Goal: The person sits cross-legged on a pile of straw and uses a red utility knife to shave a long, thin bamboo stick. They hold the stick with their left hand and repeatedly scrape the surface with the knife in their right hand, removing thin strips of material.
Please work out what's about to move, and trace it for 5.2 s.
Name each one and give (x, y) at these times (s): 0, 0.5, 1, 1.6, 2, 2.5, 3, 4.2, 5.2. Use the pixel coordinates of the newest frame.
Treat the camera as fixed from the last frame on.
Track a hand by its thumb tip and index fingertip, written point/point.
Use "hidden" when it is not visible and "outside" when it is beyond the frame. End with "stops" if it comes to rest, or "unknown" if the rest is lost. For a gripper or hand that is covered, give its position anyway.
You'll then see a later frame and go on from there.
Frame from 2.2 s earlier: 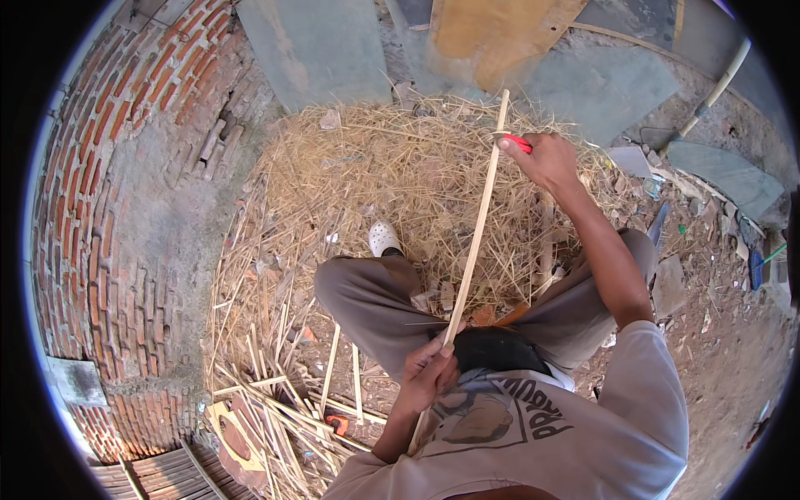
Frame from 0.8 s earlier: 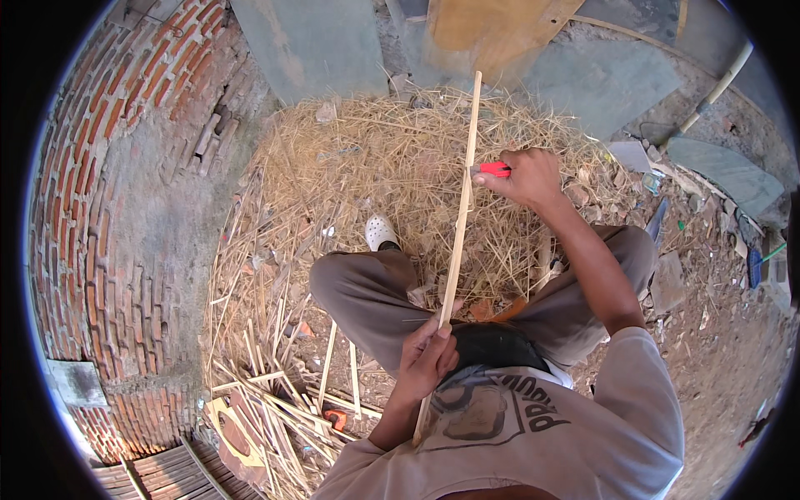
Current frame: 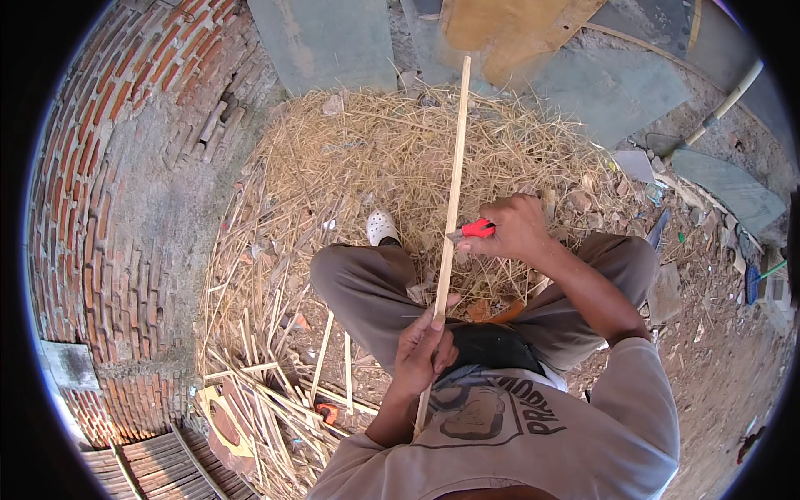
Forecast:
long thin bamboo stick: (448, 250) (448, 253) (445, 251) (456, 261) (445, 259) (452, 258) (449, 262) (439, 276) (457, 263)
red utility knife: (479, 229) (474, 235) (472, 214) (502, 166) (480, 236) (486, 217) (482, 221) (528, 154) (501, 170)
left hand: (436, 319)/(452, 295) (434, 310)/(455, 290) (435, 299)/(455, 283) (436, 325)/(459, 308) (427, 329)/(448, 307) (437, 332)/(455, 308) (442, 332)/(444, 305) (425, 346)/(434, 322) (442, 338)/(450, 310)
right hand: (460, 250)/(494, 228) (454, 257)/(493, 234) (453, 235)/(491, 215) (481, 176)/(513, 174) (461, 248)/(492, 230) (463, 235)/(499, 215) (458, 243)/(496, 224) (507, 153)/(535, 169) (478, 179)/(513, 178)

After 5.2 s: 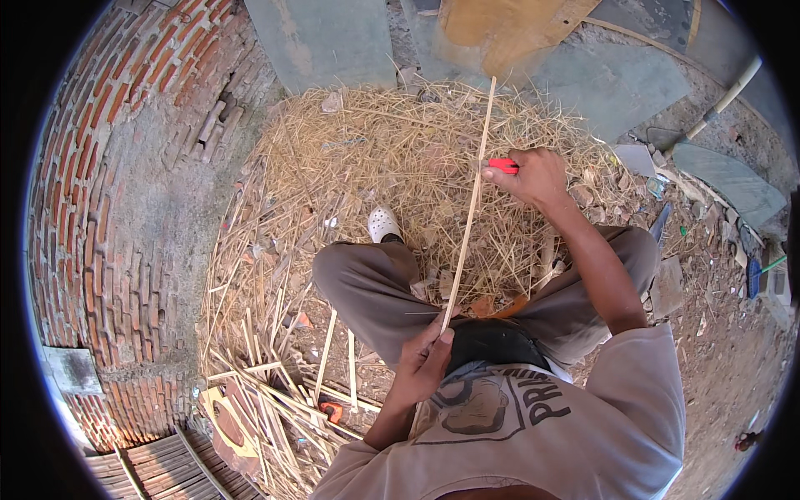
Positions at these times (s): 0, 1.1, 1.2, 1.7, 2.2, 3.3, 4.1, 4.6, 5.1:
long thin bamboo stick: (461, 260) (456, 256) (457, 254) (465, 261) (486, 280) (460, 261) (441, 255) (457, 245) (458, 247)
red utility knife: (504, 166) (487, 205) (487, 202) (495, 203) (579, 113) (491, 211) (486, 223) (491, 201) (482, 243)
left hand: (448, 335)/(455, 308) (448, 325)/(458, 300) (449, 325)/(459, 300) (451, 339)/(462, 313) (448, 361)/(462, 339) (444, 342)/(458, 317) (419, 322)/(445, 307) (431, 321)/(461, 310) (430, 327)/(460, 318)
right hand: (482, 175)/(516, 174) (464, 223)/(504, 209) (466, 218)/(501, 205) (471, 218)/(505, 205) (553, 101)/(570, 129) (469, 220)/(504, 211) (464, 242)/(492, 225) (467, 220)/(503, 206) (461, 263)/(493, 238)

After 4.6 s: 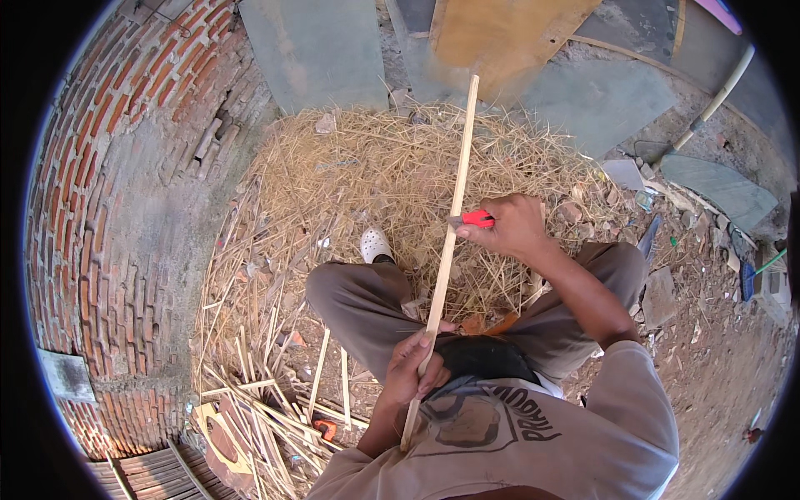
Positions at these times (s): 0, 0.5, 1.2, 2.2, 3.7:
long thin bamboo stick: (445, 262) (446, 265) (448, 265) (490, 296) (472, 269)
red utility knife: (479, 220) (469, 261) (483, 210) (584, 124) (511, 176)
left hand: (420, 335)/(450, 326) (420, 342)/(448, 333) (426, 339)/(456, 336) (441, 374)/(468, 376) (432, 330)/(448, 319)
right hand: (455, 239)/(490, 224) (449, 280)/(481, 256) (463, 226)/(498, 209) (569, 102)/(574, 140) (487, 170)/(491, 192)

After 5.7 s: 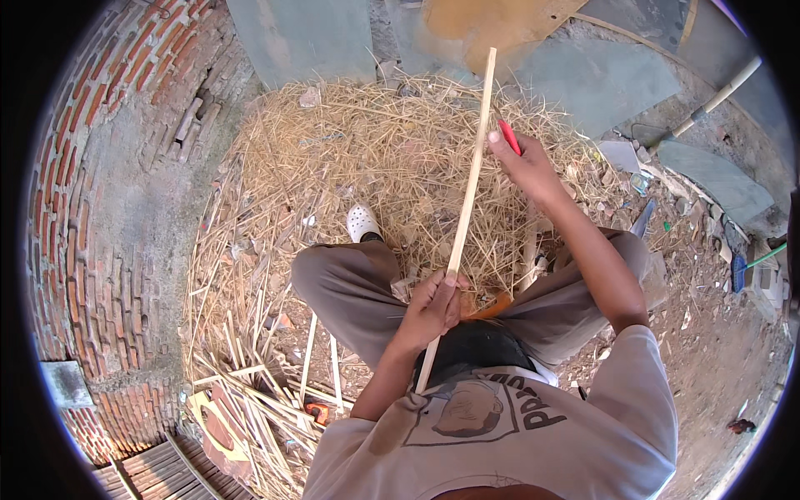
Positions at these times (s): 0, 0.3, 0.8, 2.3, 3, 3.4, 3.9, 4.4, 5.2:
long thin bamboo stick: (464, 225) (450, 202) (456, 213) (453, 242) (457, 239) (464, 245) (449, 235) (453, 234) (476, 243)
red utility knife: (510, 139) (491, 195) (484, 200) (493, 168) (496, 149) (512, 119) (478, 236) (487, 200) (534, 133)
left hand: (452, 276)/(468, 283) (441, 247)/(451, 266) (452, 270)/(449, 283) (450, 292)/(452, 311) (461, 299)/(465, 311) (464, 308)/(467, 321) (436, 291)/(448, 312) (452, 302)/(456, 320) (460, 310)/(466, 327)
right hand: (489, 136)/(496, 160) (470, 214)/(509, 195) (464, 230)/(501, 204) (471, 186)/(507, 181) (477, 162)/(511, 150) (497, 116)/(527, 125) (461, 262)/(495, 227) (465, 225)/(506, 199) (510, 135)/(537, 146)

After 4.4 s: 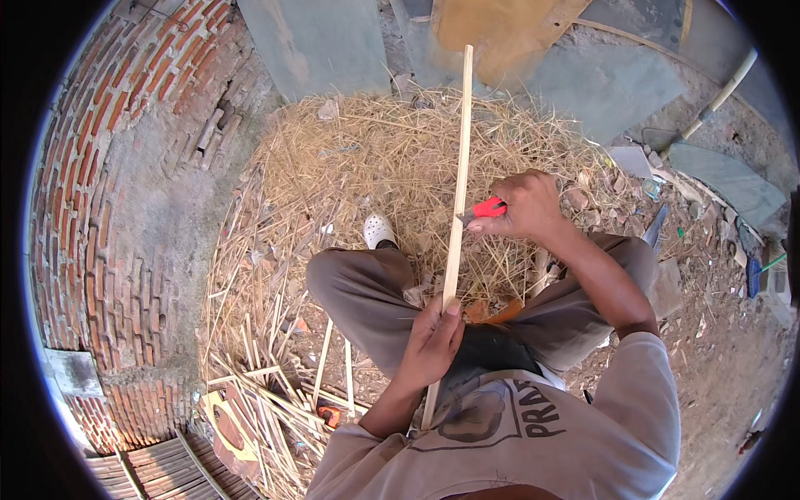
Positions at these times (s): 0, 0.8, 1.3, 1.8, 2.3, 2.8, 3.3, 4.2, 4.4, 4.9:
long thin bamboo stick: (456, 240) (478, 249) (458, 239) (475, 252) (454, 251) (471, 269) (452, 253) (462, 253) (462, 249) (473, 256)
red utility knife: (490, 209) (534, 143) (489, 218) (514, 147) (485, 213) (514, 149) (487, 226) (487, 221) (486, 210) (511, 147)
left hand: (454, 304)/(459, 322) (462, 312)/(468, 329) (464, 314)/(445, 275) (474, 321)/(455, 282) (458, 310)/(442, 275) (467, 331)/(457, 295) (440, 305)/(452, 280) (458, 309)/(461, 282) (459, 308)/(459, 277) (468, 315)/(468, 285)
right hand: (468, 232)/(508, 207) (510, 146)/(539, 156) (468, 243)/(507, 215) (489, 153)/(525, 161) (466, 235)/(505, 213) (492, 151)/(528, 161) (467, 236)/(502, 221) (467, 241)/(504, 225) (466, 231)/(504, 210) (489, 149)/(522, 155)

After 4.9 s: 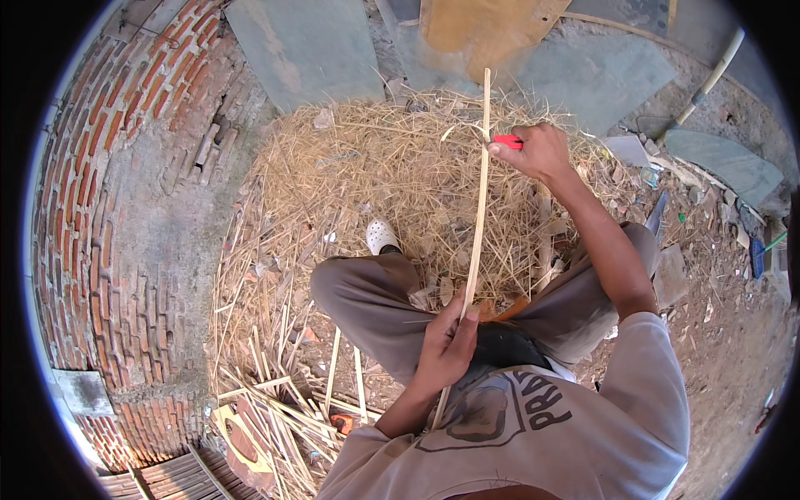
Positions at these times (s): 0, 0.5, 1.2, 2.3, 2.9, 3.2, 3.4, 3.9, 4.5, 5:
long thin bamboo stick: (476, 252) (457, 234) (459, 237) (448, 227) (474, 241) (492, 256) (461, 251) (476, 254) (474, 263) (454, 246)
red utility knife: (508, 142) (490, 225) (488, 196) (512, 176) (511, 161) (552, 105) (549, 129) (512, 161) (568, 107) (487, 202)
left hand: (475, 312)/(473, 282) (450, 296)/(465, 272) (461, 297)/(468, 271) (444, 291)/(460, 269) (464, 311)/(478, 292) (468, 324)/(483, 309) (447, 321)/(466, 305) (462, 330)/(474, 310) (456, 335)/(471, 320) (443, 311)/(466, 300)
right hand: (486, 146)/(519, 150) (471, 242)/(508, 220) (468, 219)/(502, 195) (488, 189)/(518, 182) (487, 174)/(519, 163) (525, 100)/(547, 122) (524, 127)/(548, 144) (487, 178)/(522, 168) (544, 98)/(564, 122) (468, 220)/(503, 203)

